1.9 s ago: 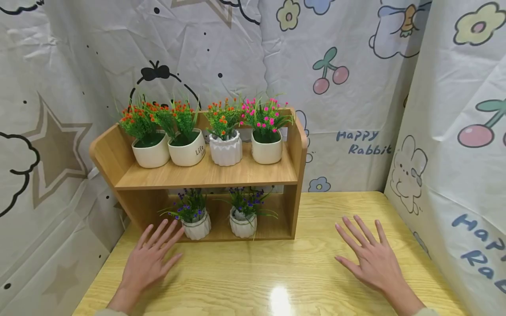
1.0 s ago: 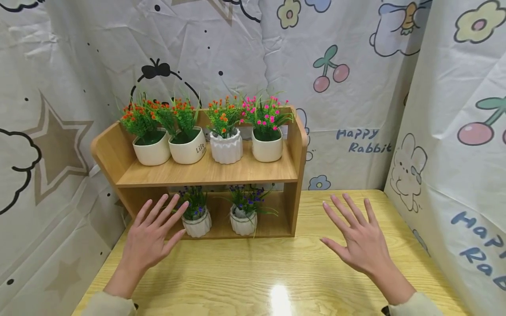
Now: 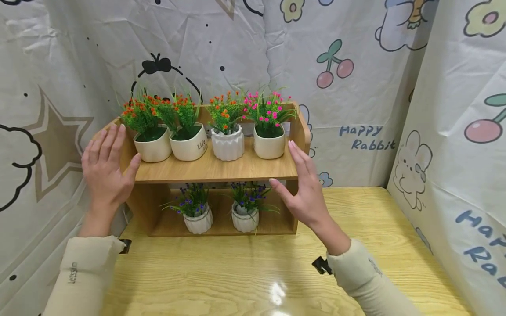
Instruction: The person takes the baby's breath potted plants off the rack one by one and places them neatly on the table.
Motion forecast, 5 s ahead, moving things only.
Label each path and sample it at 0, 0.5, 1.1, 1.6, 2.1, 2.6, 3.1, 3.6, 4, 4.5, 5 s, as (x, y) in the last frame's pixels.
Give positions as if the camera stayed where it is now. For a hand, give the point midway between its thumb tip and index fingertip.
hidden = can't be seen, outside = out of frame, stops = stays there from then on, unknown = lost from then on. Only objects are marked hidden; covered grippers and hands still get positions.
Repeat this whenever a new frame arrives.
pink flower plant in smooth white pot: (269, 131) (269, 131) (268, 131) (268, 131) (268, 131) (268, 142) (277, 161) (294, 186) (313, 198) (324, 202) (330, 202)
left hand: (135, 143) (113, 136) (107, 139) stops
right hand: (279, 160) (272, 143) (270, 135) (270, 136) (269, 138) (271, 148) (280, 172) (299, 198) (316, 211) (327, 212) (331, 211)

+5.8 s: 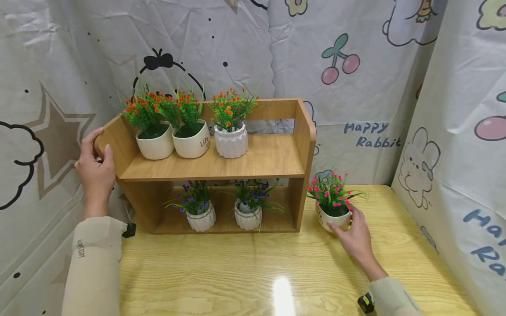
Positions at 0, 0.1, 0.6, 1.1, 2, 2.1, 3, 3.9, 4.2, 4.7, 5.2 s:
right hand: (337, 210) (336, 211) (336, 212) (334, 214) (335, 215) (336, 216) (346, 195) (244, 141) (239, 134) (235, 135) (235, 137)

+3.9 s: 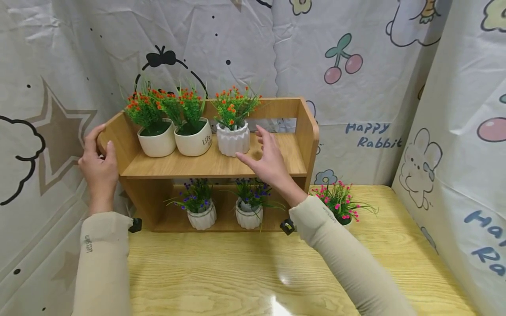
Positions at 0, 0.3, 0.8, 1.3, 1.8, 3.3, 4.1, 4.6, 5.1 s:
orange flower plant in ribbed white pot: (233, 126) (233, 126) (233, 126) (234, 128) (237, 132) (283, 178) (343, 197) (375, 195) (390, 197)
right hand: (247, 140) (242, 132) (237, 133) (237, 136) (240, 141) (287, 189) (341, 203) (371, 203) (386, 204)

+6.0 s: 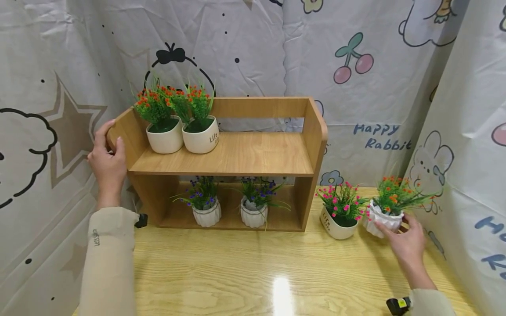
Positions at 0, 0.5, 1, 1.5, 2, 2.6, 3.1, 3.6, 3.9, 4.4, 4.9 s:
right hand: (387, 216) (382, 220) (383, 221) (383, 221) (383, 222) (382, 222) (382, 222) (382, 222) (391, 220) (407, 201) (318, 174)

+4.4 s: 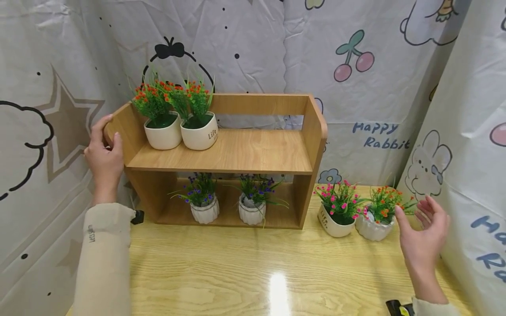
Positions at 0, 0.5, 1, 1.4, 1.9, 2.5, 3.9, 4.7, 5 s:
orange flower plant in smooth white Life pot: (198, 121) (198, 121) (198, 121) (198, 121) (197, 121) (197, 122) (226, 131) (268, 160) (287, 175)
right hand: (405, 200) (316, 172) (235, 138) (211, 128) (206, 127) (204, 130) (236, 141) (278, 174) (297, 191)

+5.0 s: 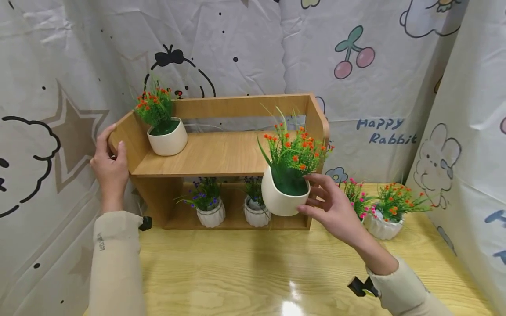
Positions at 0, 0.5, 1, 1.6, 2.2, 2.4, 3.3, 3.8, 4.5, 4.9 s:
orange flower plant in smooth white Life pot: (289, 176) (322, 210) (347, 226) (354, 232) (358, 237) (359, 239) (359, 243) (358, 244) (358, 244) (353, 247)
right hand: (300, 191) (330, 223) (352, 240) (358, 246) (362, 251) (364, 252) (365, 253) (364, 253) (362, 255) (360, 258)

